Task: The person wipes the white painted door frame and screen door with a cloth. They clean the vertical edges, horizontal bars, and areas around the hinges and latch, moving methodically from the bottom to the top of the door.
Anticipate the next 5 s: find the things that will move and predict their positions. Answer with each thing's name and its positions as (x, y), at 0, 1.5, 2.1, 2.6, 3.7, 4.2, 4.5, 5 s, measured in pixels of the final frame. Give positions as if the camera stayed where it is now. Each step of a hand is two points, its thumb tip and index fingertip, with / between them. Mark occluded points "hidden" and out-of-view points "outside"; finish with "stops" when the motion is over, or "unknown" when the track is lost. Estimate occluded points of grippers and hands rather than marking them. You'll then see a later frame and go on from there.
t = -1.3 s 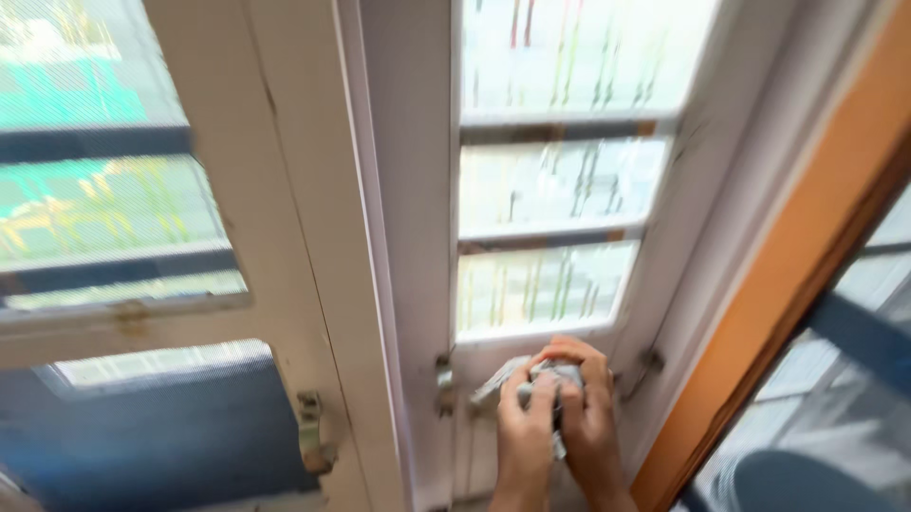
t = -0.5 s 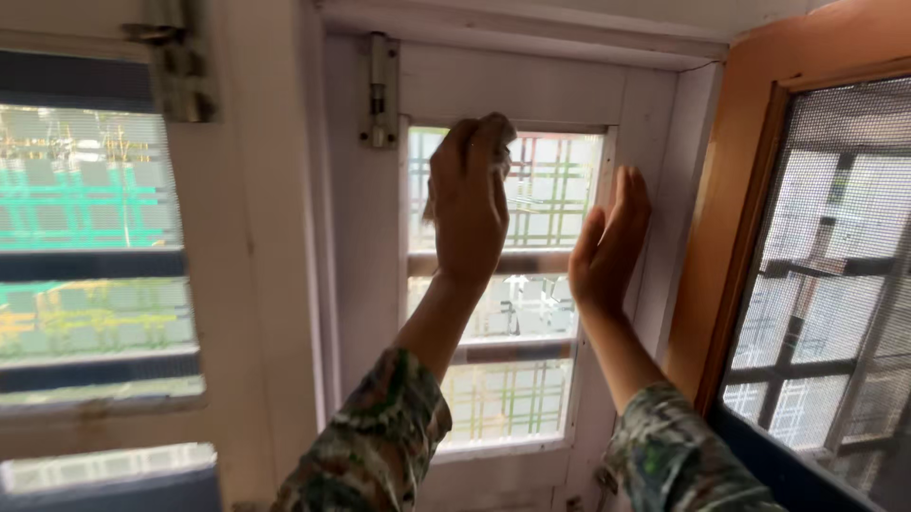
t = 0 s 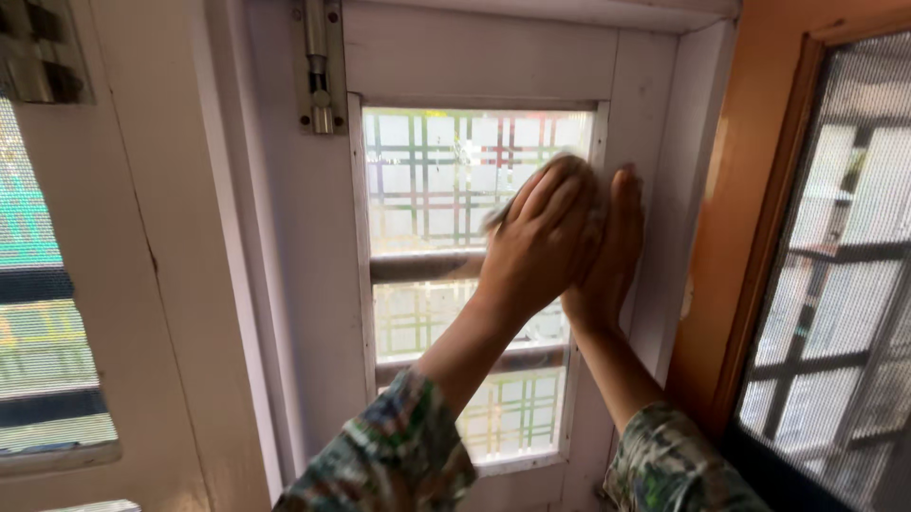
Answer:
gray cleaning cloth: (548, 196) (443, 275) (530, 140) (532, 336) (485, 261) (440, 293) (445, 377) (522, 217)
left hand: (585, 223)/(585, 186) (471, 286)/(442, 247) (551, 159)/(540, 109) (541, 347)/(555, 309) (492, 266)/(491, 227) (459, 313)/(444, 273) (463, 389)/(453, 344) (532, 235)/(534, 203)
right hand: (598, 222)/(623, 172) (586, 244)/(601, 192) (582, 248)/(599, 193) (587, 254)/(599, 199) (579, 282)/(593, 230) (578, 285)/(588, 235) (578, 291)/(586, 240) (574, 297)/(594, 244)

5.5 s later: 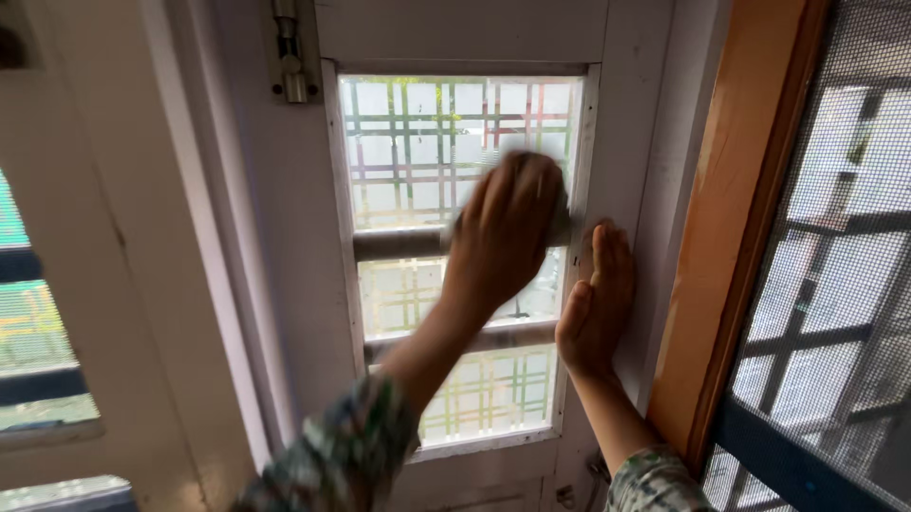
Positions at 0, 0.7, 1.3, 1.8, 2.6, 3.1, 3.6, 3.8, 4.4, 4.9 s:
gray cleaning cloth: (524, 192) (559, 192) (448, 117) (402, 236) (547, 172) (473, 366) (544, 250) (503, 335) (521, 132) (534, 315)
left hand: (542, 219)/(550, 176) (561, 215)/(580, 167) (456, 155)/(455, 83) (410, 259)/(385, 204) (545, 224)/(548, 163) (471, 378)/(481, 332) (543, 268)/(538, 215) (495, 375)/(509, 316) (522, 169)/(523, 126) (529, 344)/(543, 303)
right hand: (580, 281)/(598, 229) (569, 283)/(592, 233) (570, 289)/(589, 237) (568, 290)/(585, 239) (565, 291)/(588, 241) (575, 298)/(595, 246) (558, 301)/(581, 252) (563, 305)/(582, 253) (557, 301)/(577, 250) (565, 312)/(580, 268)

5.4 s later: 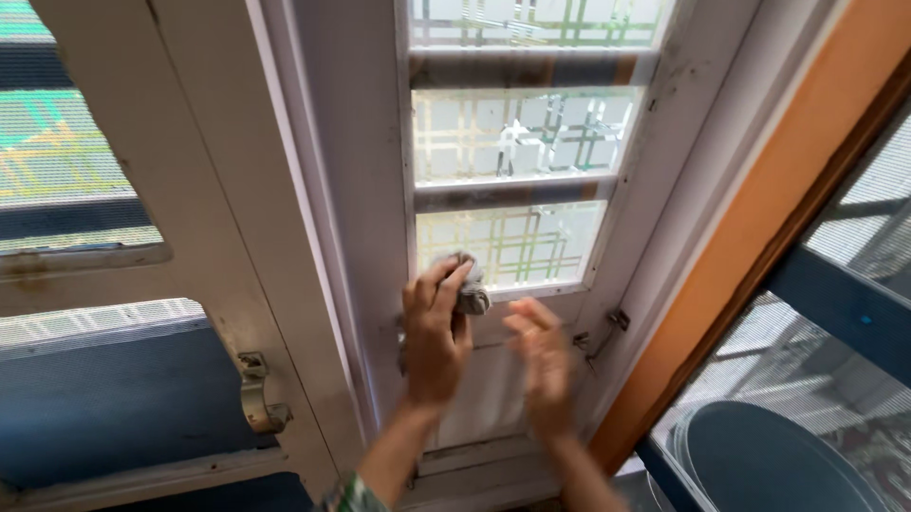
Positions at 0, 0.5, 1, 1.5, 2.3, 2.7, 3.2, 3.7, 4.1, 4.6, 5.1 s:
gray cleaning cloth: (467, 284) (559, 300) (483, 307) (440, 304) (442, 111) (466, 205) outside outside (560, 273) (470, 134) (558, 284)
left hand: (468, 307)/(469, 272) (454, 386)/(444, 333) (400, 367)/(392, 337) (397, 369)/(388, 332) (393, 333)/(378, 289) (396, 279)/(384, 219) (396, 270)/(371, 202) (379, 272)/(364, 209) (377, 277)/(374, 220) (382, 283)/(385, 227) (376, 295)/(388, 253)
right hand: (540, 329)/(528, 304) (556, 300)/(563, 289) (456, 304)/(459, 297) (439, 296)/(443, 288) (439, 130)/(441, 135) (459, 207)/(464, 194) outside outside (539, 286)/(559, 252) (453, 160)/(460, 127) (543, 290)/(548, 279)

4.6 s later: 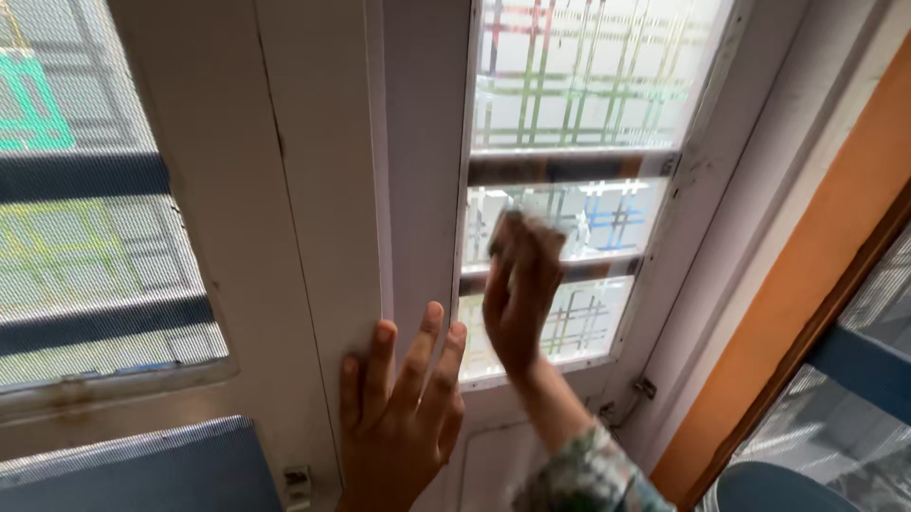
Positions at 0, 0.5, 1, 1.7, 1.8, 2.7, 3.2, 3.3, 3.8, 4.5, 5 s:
gray cleaning cloth: (521, 232) (598, 366) (488, 387) (477, 385) (476, 369) outside outside outside outside (665, 238) (504, 230)
left hand: (446, 387)/(452, 331) (435, 398)/(448, 353) (440, 395)/(447, 357) (438, 398)/(444, 355) (440, 398)/(443, 354) (399, 268)/(416, 192) (413, 276)/(422, 203) (414, 276)/(420, 203) (404, 280)/(414, 213) (406, 285)/(421, 219) (392, 283)/(410, 217)
right hand: (501, 254)/(513, 227) (583, 371)/(587, 360) (486, 394)/(486, 389) (464, 386)/(471, 373) (461, 362)/(467, 351) outside outside outside outside (656, 229)/(667, 216) (475, 261)/(473, 249)

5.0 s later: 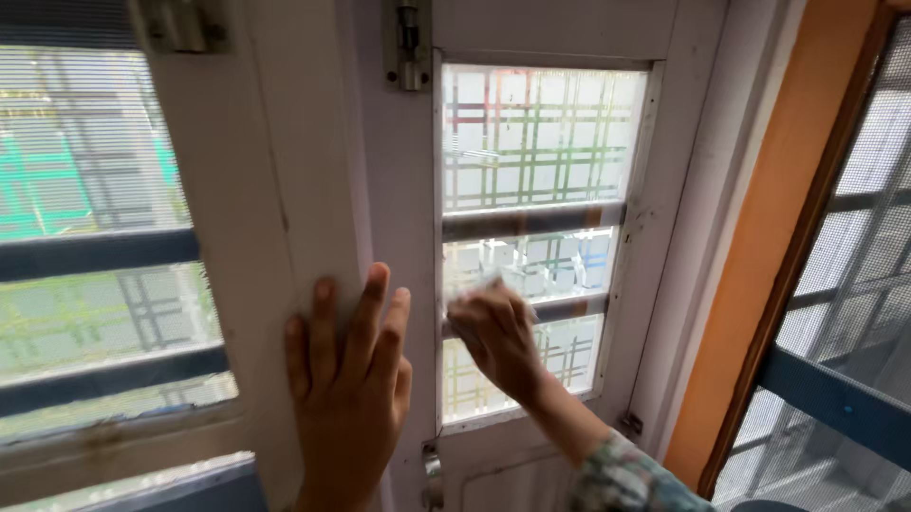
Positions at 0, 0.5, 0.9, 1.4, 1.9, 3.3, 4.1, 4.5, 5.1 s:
gray cleaning cloth: (481, 296) (534, 112) (573, 205) (526, 118) (505, 154) (527, 162) (477, 131) (614, 92) (594, 294)
left hand: (385, 349)/(397, 294) (406, 364)/(411, 310) (393, 363)/(398, 299) (375, 346)/(366, 277) (376, 345)/(367, 276) (380, 361)/(372, 299) (382, 369)/(375, 307) (374, 365)/(369, 307) (373, 368)/(365, 309)
right hand: (458, 324)/(455, 314) (526, 120)/(527, 104) (554, 206)/(556, 199) (531, 103)/(524, 97) (500, 162)/(498, 151) (516, 146)/(514, 138) (476, 137)/(474, 123) (617, 106)/(620, 79) (580, 285)/(587, 273)

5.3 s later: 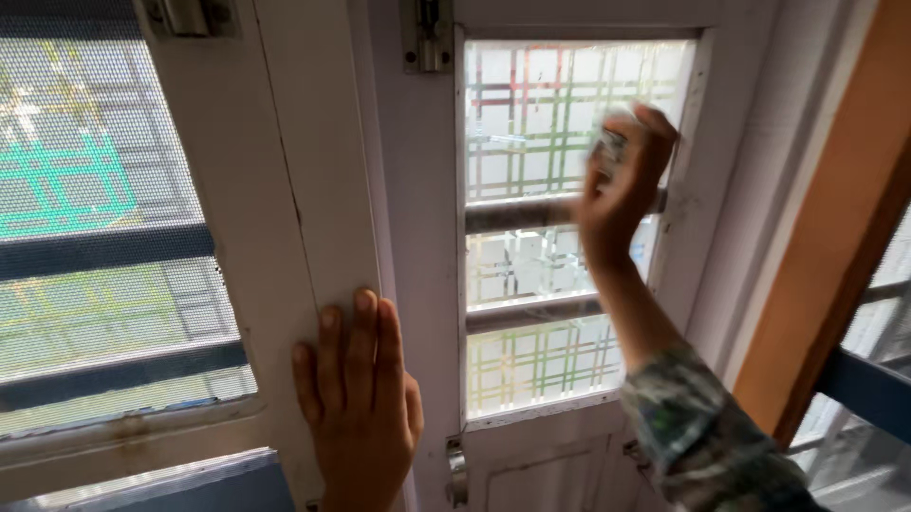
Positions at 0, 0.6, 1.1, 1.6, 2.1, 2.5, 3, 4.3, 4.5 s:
gray cleaning cloth: (613, 146) (650, 197) (511, 321) (660, 252) (675, 223) (649, 394) (689, 188) (563, 358) (549, 207)
left hand: (388, 368)/(382, 307) (391, 366)/(380, 305) (531, 424)/(522, 367) (665, 236)/(672, 219) (715, 229)/(710, 219) (663, 394)/(663, 383) (698, 171)/(702, 149) (543, 340)/(587, 310) (530, 189)/(544, 165)
right hand: (601, 152)/(611, 126) (627, 210)/(631, 200) (509, 332)/(493, 303) (676, 424)/(679, 382) (733, 458)/(717, 426) (755, 480)/(729, 447) (715, 479)/(689, 460) (659, 464)/(637, 444) (648, 464)/(627, 445)

